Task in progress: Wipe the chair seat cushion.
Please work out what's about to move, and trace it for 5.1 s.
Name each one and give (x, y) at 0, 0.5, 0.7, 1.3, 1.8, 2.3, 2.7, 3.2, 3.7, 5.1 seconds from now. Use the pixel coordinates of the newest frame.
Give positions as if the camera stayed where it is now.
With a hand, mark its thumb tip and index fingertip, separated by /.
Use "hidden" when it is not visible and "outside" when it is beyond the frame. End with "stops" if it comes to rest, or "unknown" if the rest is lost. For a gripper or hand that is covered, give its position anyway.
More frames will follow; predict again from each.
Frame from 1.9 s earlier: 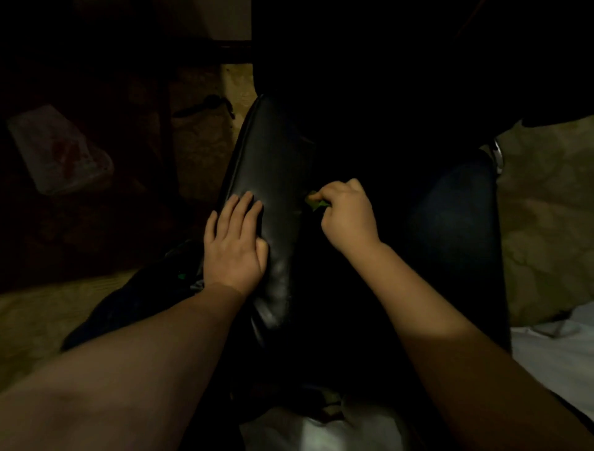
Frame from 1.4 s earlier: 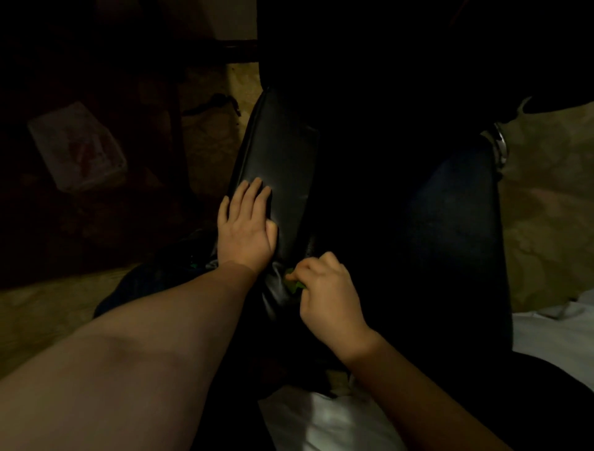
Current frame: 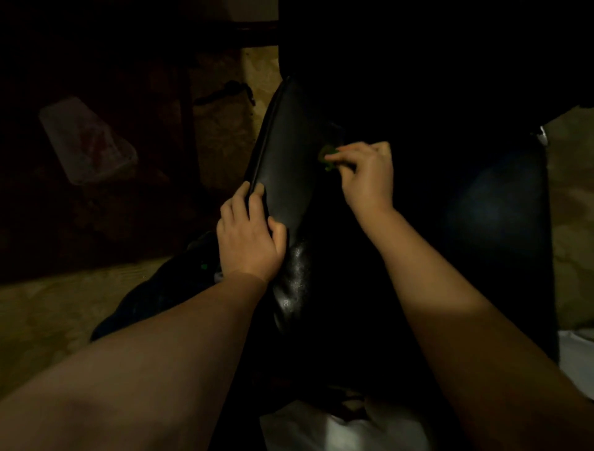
small green cloth: (329, 156) (338, 99) (345, 84) (337, 135) (315, 234) (300, 337) (311, 408) (306, 328) (305, 177) (309, 175)
black leather swivel chair with pink lines: (404, 177) (401, 169) (401, 167) (401, 173) (408, 194) (411, 206) (398, 223) (396, 208) (394, 184) (391, 184)
left hand: (272, 219)/(258, 190) (271, 219)/(257, 189) (271, 218)/(256, 189) (271, 218)/(255, 188) (272, 220)/(260, 190) (236, 224)/(247, 237) (244, 262)/(250, 274) (255, 224)/(239, 195) (259, 186)/(247, 165) (266, 163)/(248, 133)
right hand: (340, 166)/(331, 160) (348, 100)/(343, 92) (354, 84)/(349, 68) (354, 132)/(335, 117) (331, 230)/(311, 222) (313, 329)/(289, 320) (335, 415)/(305, 407) (325, 337)/(304, 330) (321, 183)/(302, 175) (326, 171)/(298, 159)

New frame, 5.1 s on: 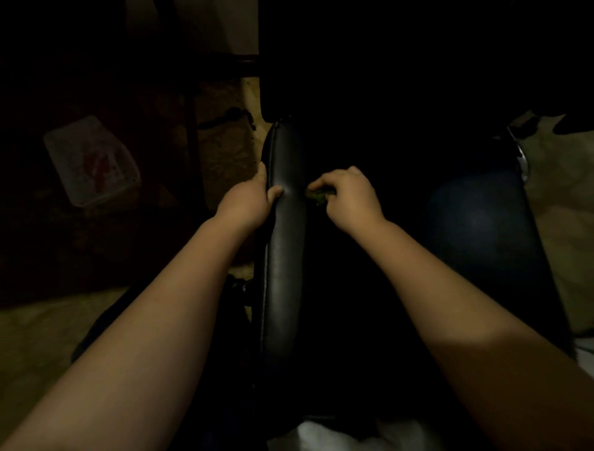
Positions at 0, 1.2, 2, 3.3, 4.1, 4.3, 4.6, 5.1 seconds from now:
small green cloth: (319, 196) outside (254, 365) (287, 121) (295, 309) (313, 365) (340, 397) (430, 306)
black leather swivel chair with pink lines: (394, 205) (404, 242) (406, 217) (384, 189) (410, 221) (411, 233) (410, 240) (406, 229)
left hand: (278, 185)/(260, 158) (270, 284)/(264, 241) (232, 251)/(263, 219) (276, 213)/(267, 175) (275, 211)/(261, 189) (306, 237)/(283, 206) (332, 278)/(300, 244) (322, 265)/(298, 229)
right hand: (335, 193)/(308, 182) outside (278, 365)/(253, 360) (296, 118)/(282, 108) (308, 310)/(283, 300) (318, 366)/(296, 351) (344, 400)/(325, 384) (440, 320)/(435, 299)

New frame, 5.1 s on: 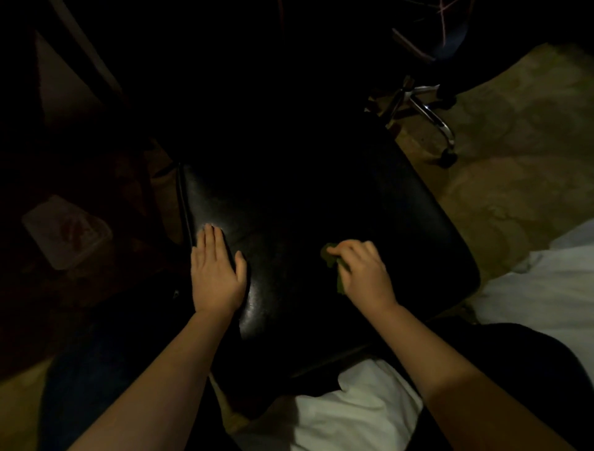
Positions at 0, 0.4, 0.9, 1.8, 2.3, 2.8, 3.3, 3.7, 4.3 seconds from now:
small green cloth: (332, 260) (400, 212) (389, 178) (301, 159) (381, 142) (321, 141) (260, 140) (211, 139) (210, 135)
black leather swivel chair with pink lines: (302, 205) (301, 195) (300, 192) (298, 187) (294, 186) (291, 181) (293, 177) (294, 174) (300, 174)
left hand: (237, 250)/(214, 228) (228, 236)/(211, 212) (266, 207)/(252, 184) (258, 209)/(252, 185) stops
right hand: (344, 269)/(334, 253) (408, 214)/(403, 201) (396, 184)/(397, 169) (313, 166)/(302, 150) (382, 151)/(381, 136) (354, 127)/(354, 131) (241, 135)/(239, 135) (215, 140)/(204, 132) (221, 136)/(210, 134)

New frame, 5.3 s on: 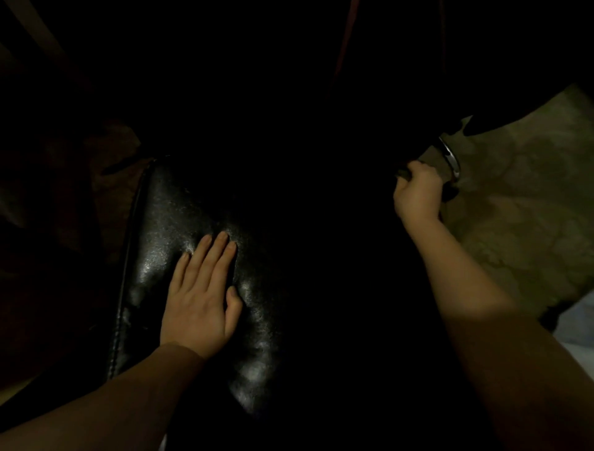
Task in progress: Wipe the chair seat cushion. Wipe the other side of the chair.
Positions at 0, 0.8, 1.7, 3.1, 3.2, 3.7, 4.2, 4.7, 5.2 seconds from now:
small green cloth: (404, 174) (337, 435) (415, 314) (315, 439) (359, 419) (393, 414) hidden hidden hidden
black leather swivel chair with pink lines: (292, 242) (316, 302) (333, 296) (380, 355) (382, 357) (394, 375) hidden hidden hidden
left hand: (232, 285)/(229, 243) (247, 322)/(231, 282) (228, 342)/(207, 283) (198, 386)/(176, 340) (194, 378)/(173, 333) (191, 375)/(184, 320) outside/(298, 381) unknown
right hand: (403, 183)/(399, 176) outside/(328, 435) (433, 338)/(413, 308) outside/(313, 435) (375, 450)/(360, 414) (402, 429)/(393, 391) unknown

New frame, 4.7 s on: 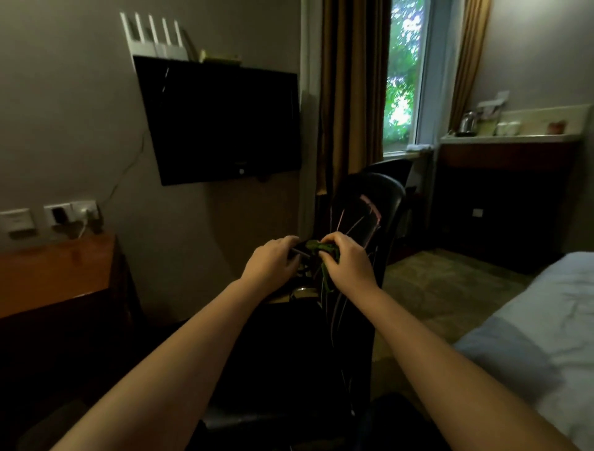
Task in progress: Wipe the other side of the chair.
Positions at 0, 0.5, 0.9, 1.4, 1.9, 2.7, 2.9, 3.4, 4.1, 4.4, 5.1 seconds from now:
small green cloth: (322, 249) (339, 225) (339, 198) (348, 182) (339, 187) (320, 203) (346, 194) (361, 198) (358, 194) (358, 194) (367, 204)
black leather swivel chair with pink lines: (320, 339) (320, 339) (320, 339) (320, 339) (320, 339) (343, 290) (345, 286) (349, 284) (351, 280) (352, 277) (349, 288)
left hand: (299, 255)/(299, 238) (320, 219)/(325, 218) (321, 190)/(326, 189) (328, 180)/(332, 176) (326, 176)/(326, 175) (313, 202)/(325, 196) (345, 207)/(349, 203) (359, 198)/(360, 193) (359, 194)/(360, 190) (356, 193)/(357, 191) (366, 202)/(367, 199)
right hand: (320, 253)/(320, 244) (338, 231)/(336, 215) (350, 202)/(347, 198) (362, 175)/(364, 182) (347, 165)/(351, 170) (360, 172)/(369, 179) (364, 173)/(373, 179) (364, 177)/(369, 182) (363, 177)/(367, 182) (361, 177)/(366, 182) (366, 178)/(372, 184)

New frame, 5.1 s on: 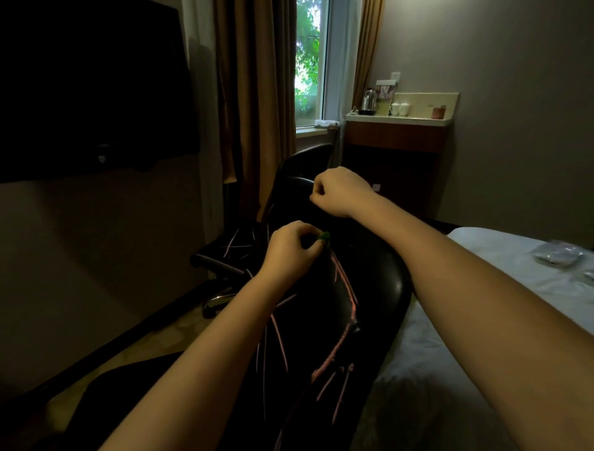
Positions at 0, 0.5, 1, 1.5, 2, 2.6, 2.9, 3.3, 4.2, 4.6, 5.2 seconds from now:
small green cloth: (321, 239) (331, 260) (327, 249) (313, 229) (291, 211) (283, 207) (287, 211) (305, 223) (331, 258) (331, 261) (322, 241)
black leather swivel chair with pink lines: (297, 349) (296, 360) (296, 352) (298, 344) (303, 323) (304, 324) (299, 327) (295, 338) (293, 374) (294, 366) (293, 352)
left hand: (321, 238)/(319, 230) (336, 265)/(337, 250) (330, 254)/(329, 249) (317, 233)/(313, 231) (296, 210)/(292, 209) (286, 206)/(284, 205) (290, 210)/(287, 206) (307, 223)/(309, 216) (334, 259)/(335, 249) (337, 266)/(340, 253) (327, 242)/(324, 239)
right hand: (313, 195)/(320, 201) (315, 195)/(322, 203) (313, 194)/(318, 202) (307, 190)/(312, 196) (299, 186)/(302, 190) (297, 186)/(300, 190) (299, 187)/(303, 191) (302, 187)/(306, 192) (326, 203)/(328, 208) (326, 200)/(328, 208) (317, 197)/(320, 203)

